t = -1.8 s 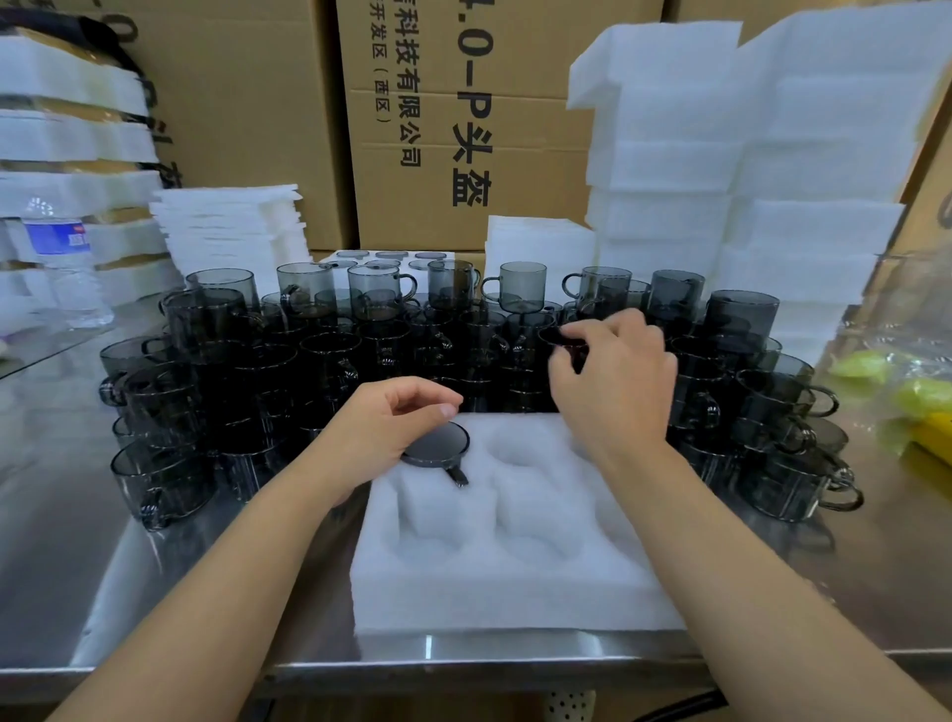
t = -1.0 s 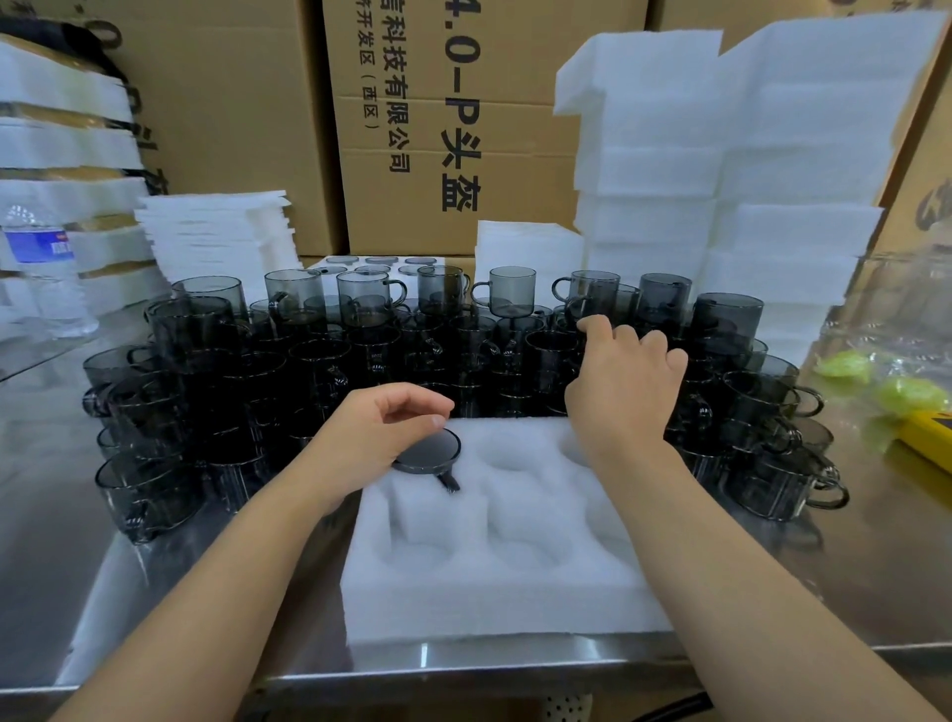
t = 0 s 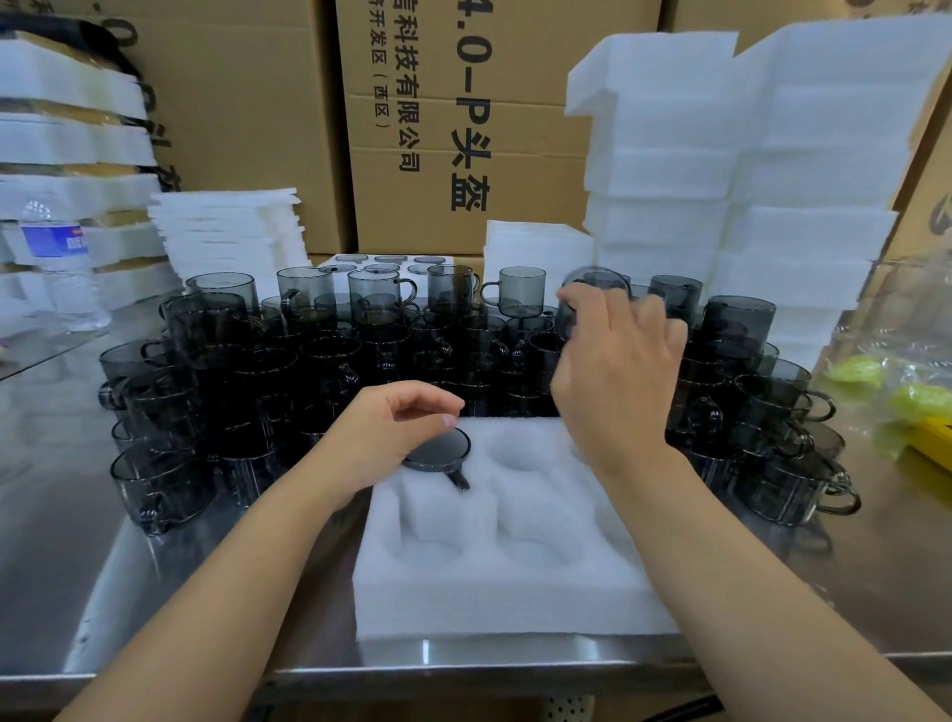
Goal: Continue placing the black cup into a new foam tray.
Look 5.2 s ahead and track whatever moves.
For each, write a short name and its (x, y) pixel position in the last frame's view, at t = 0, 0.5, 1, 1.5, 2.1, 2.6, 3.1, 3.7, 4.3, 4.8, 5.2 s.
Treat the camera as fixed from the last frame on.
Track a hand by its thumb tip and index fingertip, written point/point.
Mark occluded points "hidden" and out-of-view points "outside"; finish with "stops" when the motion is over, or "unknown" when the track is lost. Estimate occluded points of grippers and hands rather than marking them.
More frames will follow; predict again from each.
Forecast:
smoky black glass cup: (592, 302) (442, 371) (430, 391) (441, 378) (465, 382) (520, 427) (515, 442) stops
smoky black glass cup: (543, 363) (543, 363) (543, 363) (543, 363) (543, 363) (543, 363) (543, 363) (543, 363) (546, 363) (551, 365) (474, 351)
left hand: (455, 417)/(464, 404) (458, 426)/(424, 324) (451, 435)/(450, 349) (451, 425)/(451, 354) (453, 428)/(452, 337) (433, 435)/(466, 399) (437, 434)/(468, 399) (442, 433)/(470, 400) (443, 434)/(469, 400) (439, 436)/(468, 404) (456, 433)/(456, 377)
right hand: (603, 342)/(578, 299) (476, 402)/(435, 362) (440, 429)/(446, 344) (439, 414)/(452, 335) (449, 415)/(455, 325) (507, 421)/(488, 391) (471, 436)/(486, 427) (580, 359)/(576, 339) (560, 382)/(565, 335) (566, 373)/(566, 357) (497, 386)/(495, 373)

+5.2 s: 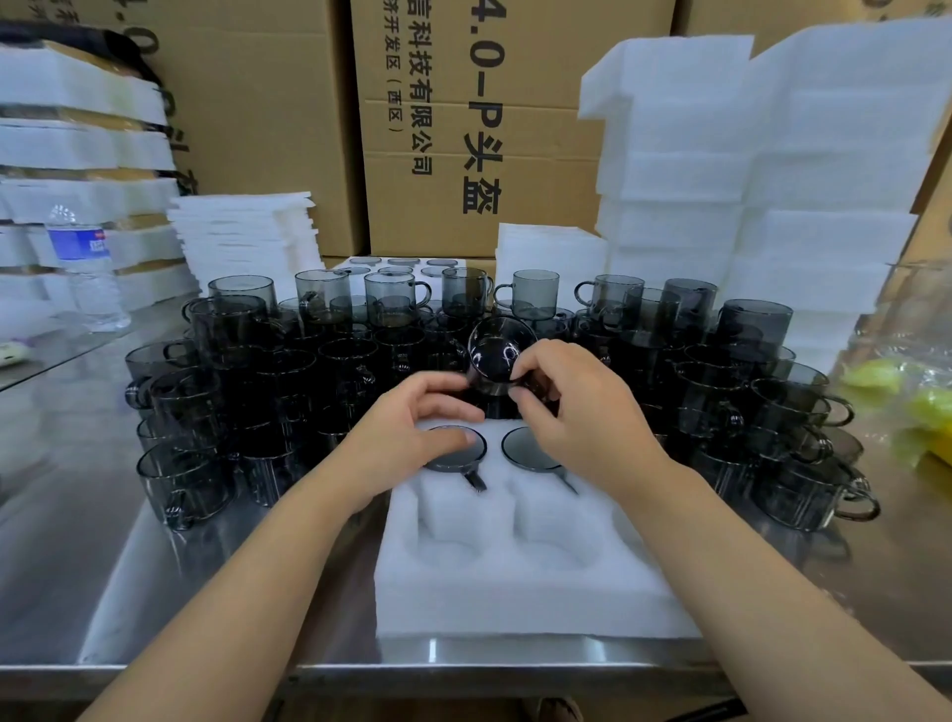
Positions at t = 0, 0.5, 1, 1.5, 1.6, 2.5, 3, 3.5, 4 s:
smoky black glass cup: (498, 354) (482, 368) (486, 383) (494, 388) (494, 388) (635, 420) (626, 425) (621, 433) (620, 438)
left hand: (471, 435)/(472, 379) (476, 403)/(476, 364) (479, 420)/(475, 368) (481, 422)/(473, 355) (486, 415)/(474, 353) (481, 441)/(491, 406) (479, 434)/(490, 406) stops
right hand: (513, 388)/(511, 376) (503, 413)/(496, 400) (487, 426)/(492, 343) (483, 431)/(483, 345) (482, 428)/(484, 346) (607, 434)/(604, 369) (595, 443)/(599, 372) (611, 451)/(590, 378) (606, 471)/(600, 392)

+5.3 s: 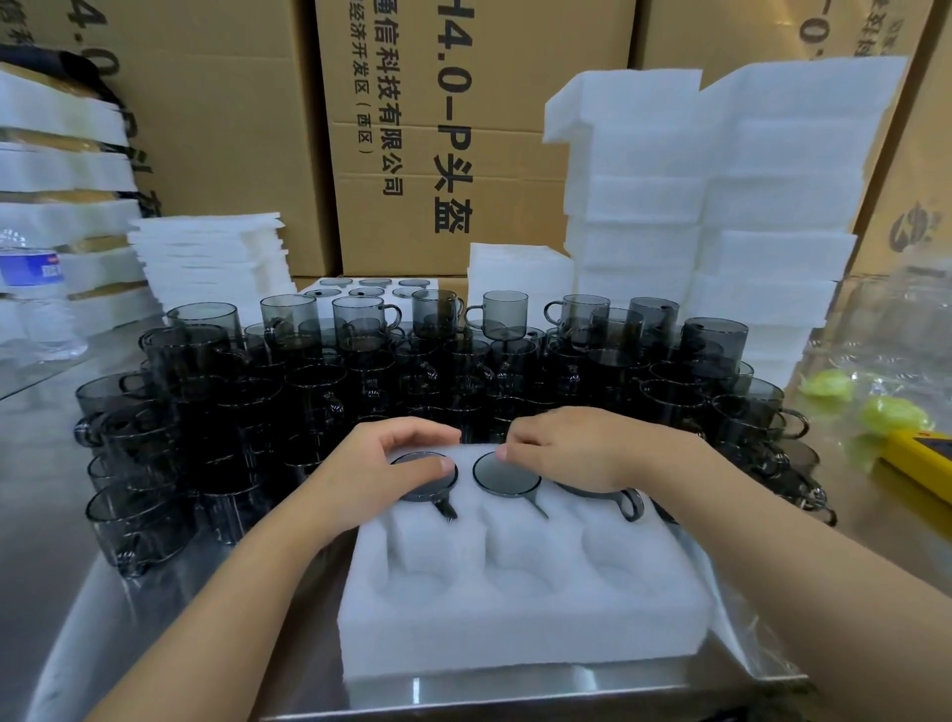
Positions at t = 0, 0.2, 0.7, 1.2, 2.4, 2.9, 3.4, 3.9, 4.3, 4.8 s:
smoky black glass cup: hidden hidden hidden hidden (560, 402) (431, 393) (431, 413) (439, 406) (436, 403) (445, 411)
left hand: (449, 460)/(459, 434) (449, 460)/(460, 434) (448, 462)/(459, 434) (448, 461)/(459, 435) (446, 465)/(460, 438) (453, 468)/(413, 361) (431, 462)/(437, 378) (438, 460)/(437, 384) (439, 464)/(443, 394) (441, 459)/(444, 385)
right hand: (493, 447)/(519, 467) (492, 449)/(513, 465) (487, 458)/(514, 471) (514, 426)/(532, 429) (559, 404)/(556, 402) (436, 413)/(447, 412) (415, 451)/(425, 373) (398, 447)/(436, 351) (398, 460)/(437, 340) (418, 445)/(440, 344)

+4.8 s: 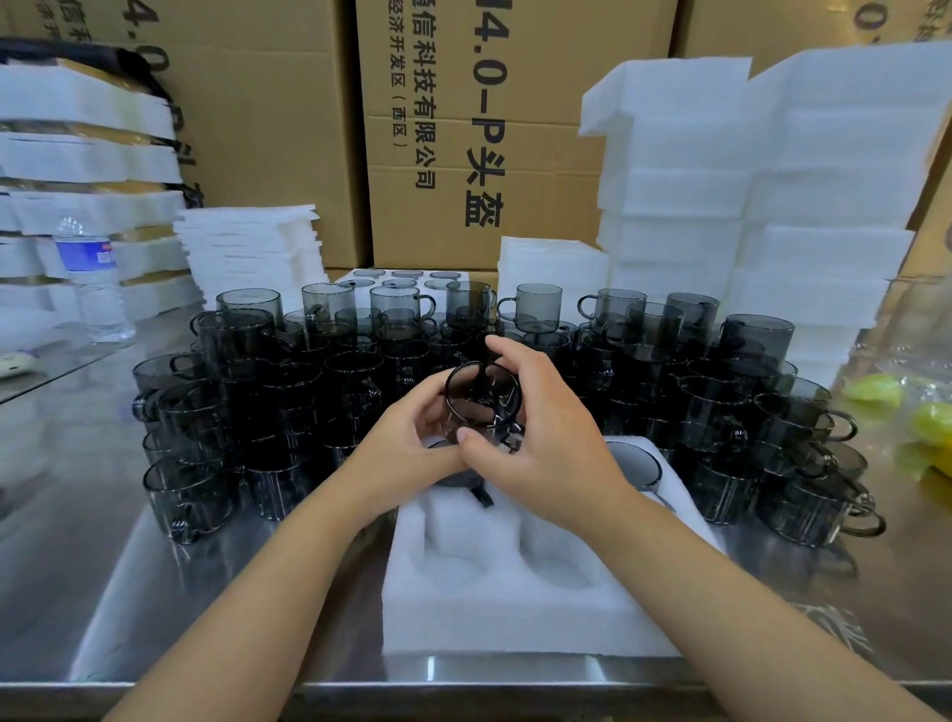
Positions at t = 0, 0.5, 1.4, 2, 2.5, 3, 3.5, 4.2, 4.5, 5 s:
smoky black glass cup: (482, 399) (462, 405) (494, 428) (454, 523) (451, 520) (455, 525) (451, 533) (450, 544) stops
left hand: (475, 447)/(480, 374) (493, 450)/(454, 384) (473, 442)/(489, 396) (429, 437)/(446, 413) (431, 437)/(463, 439) (443, 447)/(457, 463) (441, 482)/(459, 468) (436, 500)/(454, 471) (437, 498)/(452, 470) (442, 490)/(462, 472)
right hand: (456, 431)/(480, 332) (478, 425)/(481, 346) (514, 461)/(465, 371) (465, 537)/(402, 452) (464, 553)/(463, 532) (454, 531)/(423, 475) (445, 584)/(419, 506) (442, 582)/(415, 509) (588, 394)/(590, 372) (703, 402)/(724, 407)

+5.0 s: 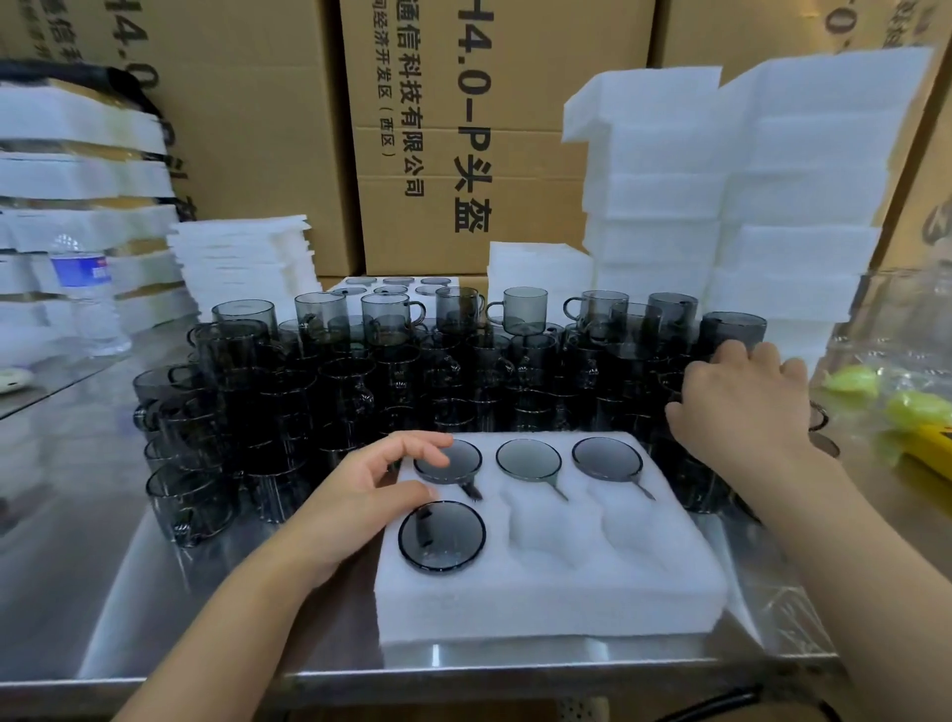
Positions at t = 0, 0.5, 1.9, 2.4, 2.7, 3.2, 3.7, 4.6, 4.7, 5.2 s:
smoky black glass cup: (692, 403) (539, 361) (529, 379) (527, 384) (518, 411) (554, 510) (545, 530) stops
left hand: (433, 487)/(452, 469) (433, 491)/(452, 487) (507, 343)/(525, 367) (492, 339)/(525, 347) (505, 347)/(533, 366) (498, 356)/(525, 366) (500, 361)/(525, 366) (503, 366)/(526, 366) (504, 367)/(525, 364) (505, 373)/(526, 369)
right hand: (681, 397)/(701, 401) (521, 378)/(541, 383) (522, 414)/(541, 327) (513, 423)/(539, 348) (509, 452)/(500, 364) (514, 541)/(489, 460) (500, 514)/(472, 465) (651, 394)/(624, 383) (660, 419)/(634, 402) (634, 420)/(628, 416)

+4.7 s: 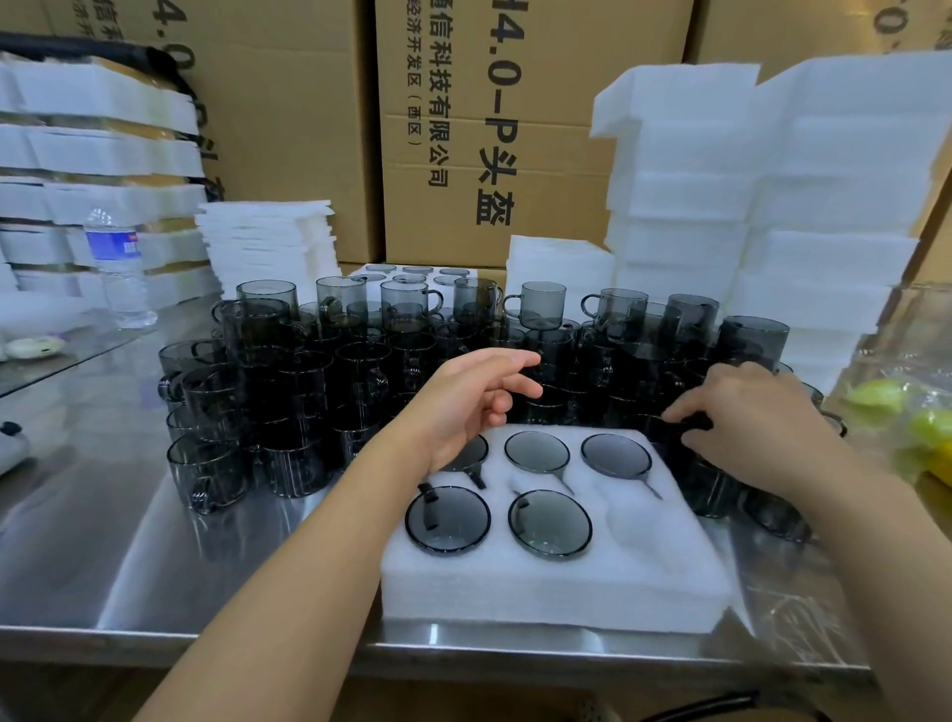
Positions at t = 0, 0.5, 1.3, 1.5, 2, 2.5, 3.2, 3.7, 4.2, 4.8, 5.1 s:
smoky black glass cup: (681, 436) (681, 436) (518, 380) (526, 382) (528, 391) (530, 394) (546, 403) (646, 469) (663, 514) (654, 515) (656, 523)
left hand: (518, 359)/(540, 357) (519, 365)/(540, 362) (506, 326)/(535, 350) (515, 334)/(545, 360) (517, 330)/(560, 352) (522, 329)/(559, 377) (556, 392)/(563, 374) (544, 358)/(566, 376) (538, 359)/(561, 378) stops
right hand: (673, 421)/(647, 402) (646, 420)/(640, 416) (564, 401)/(558, 389) (546, 414)/(542, 383) (528, 433)/(540, 350) (521, 438)/(546, 358) (516, 449)/(543, 356) (623, 458)/(633, 381) (632, 505)/(615, 440) (624, 544)/(609, 450) (636, 576)/(614, 463)

